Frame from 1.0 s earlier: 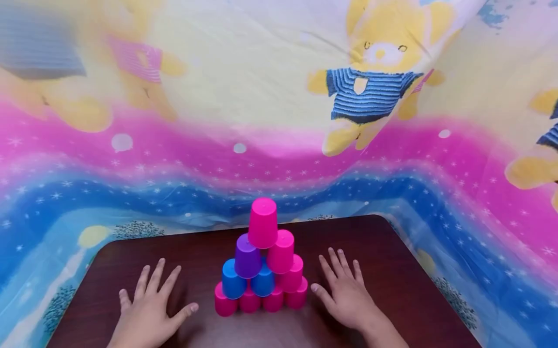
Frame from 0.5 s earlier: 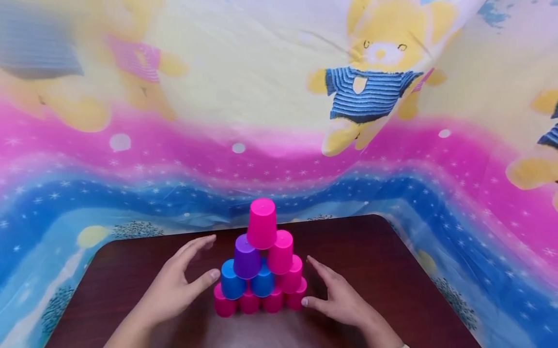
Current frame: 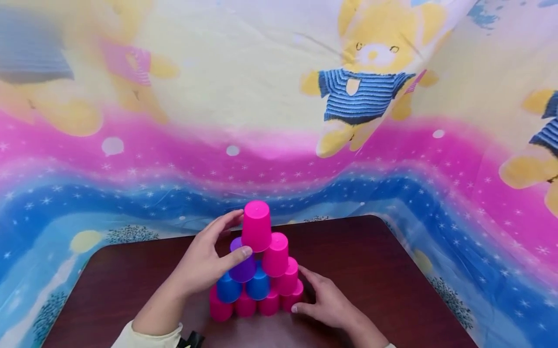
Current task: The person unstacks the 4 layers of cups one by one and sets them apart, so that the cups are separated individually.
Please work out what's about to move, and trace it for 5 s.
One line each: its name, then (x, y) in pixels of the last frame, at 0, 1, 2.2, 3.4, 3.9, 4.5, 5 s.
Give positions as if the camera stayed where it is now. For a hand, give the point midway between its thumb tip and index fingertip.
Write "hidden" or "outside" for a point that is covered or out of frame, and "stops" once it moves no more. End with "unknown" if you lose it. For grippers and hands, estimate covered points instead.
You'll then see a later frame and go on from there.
pink plastic cup: (256, 226) (251, 224) (202, 221) (147, 240) (134, 249) (129, 262) (123, 269)
left hand: (249, 231) (251, 224) (201, 221) (144, 240) (131, 251) (124, 262) (117, 271)

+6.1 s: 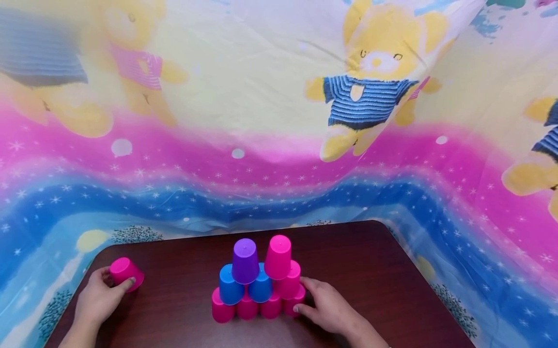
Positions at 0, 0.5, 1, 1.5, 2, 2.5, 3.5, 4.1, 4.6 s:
left hand: (120, 274) (121, 257) (144, 243) (171, 242) (191, 245) (214, 248) (245, 259) stops

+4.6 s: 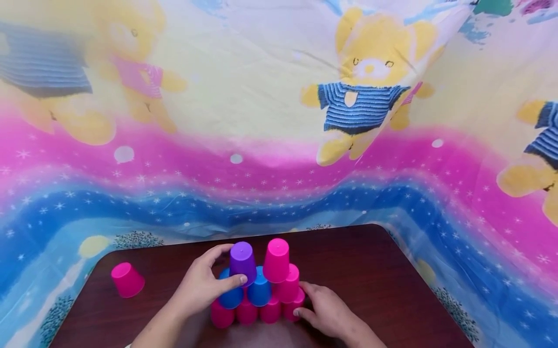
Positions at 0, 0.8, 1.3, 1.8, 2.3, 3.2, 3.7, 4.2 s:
purple plastic cup: (242, 264) (222, 262) (204, 260) (191, 262) (182, 266) (164, 272) (157, 277) (153, 278)
left hand: (245, 262) (224, 259) (205, 257) (194, 259) (184, 264) (165, 271) (156, 276) (151, 279)

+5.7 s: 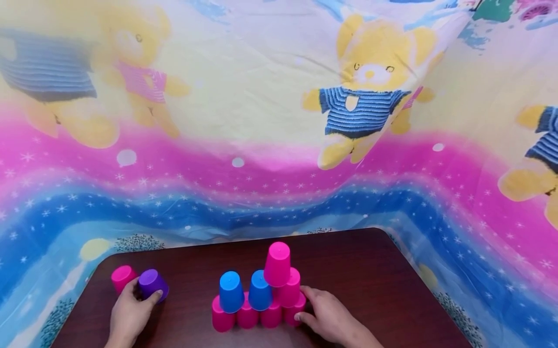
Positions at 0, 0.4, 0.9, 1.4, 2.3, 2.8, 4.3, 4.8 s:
purple plastic cup: (153, 286) (147, 298) stops
left hand: (151, 286) (150, 277) (160, 262) (197, 257) (246, 257) (265, 259) (281, 259) (275, 258)

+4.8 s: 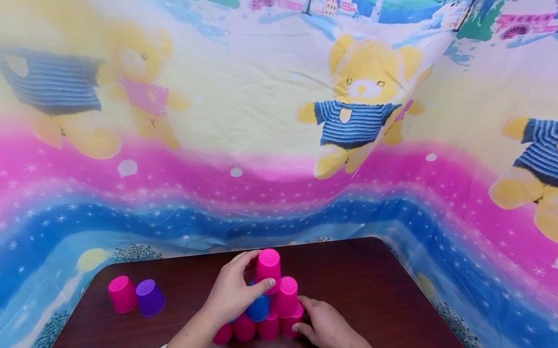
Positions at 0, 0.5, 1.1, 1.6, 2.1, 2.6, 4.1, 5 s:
pink plastic cup: (269, 271) (261, 269) (248, 267) (233, 266) (214, 267) (197, 271) (130, 296) (110, 310)
left hand: (273, 266) (265, 265) (251, 261) (235, 260) (215, 262) (198, 264) (136, 289) (114, 304)

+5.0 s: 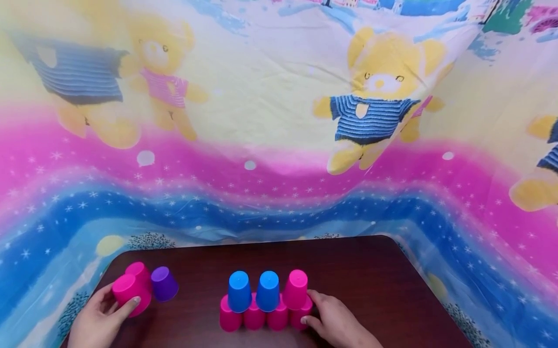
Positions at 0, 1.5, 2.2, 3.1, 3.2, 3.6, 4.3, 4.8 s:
left hand: (131, 289) (123, 305) (124, 288) (164, 277) (171, 276) (198, 277) (230, 284) (241, 287)

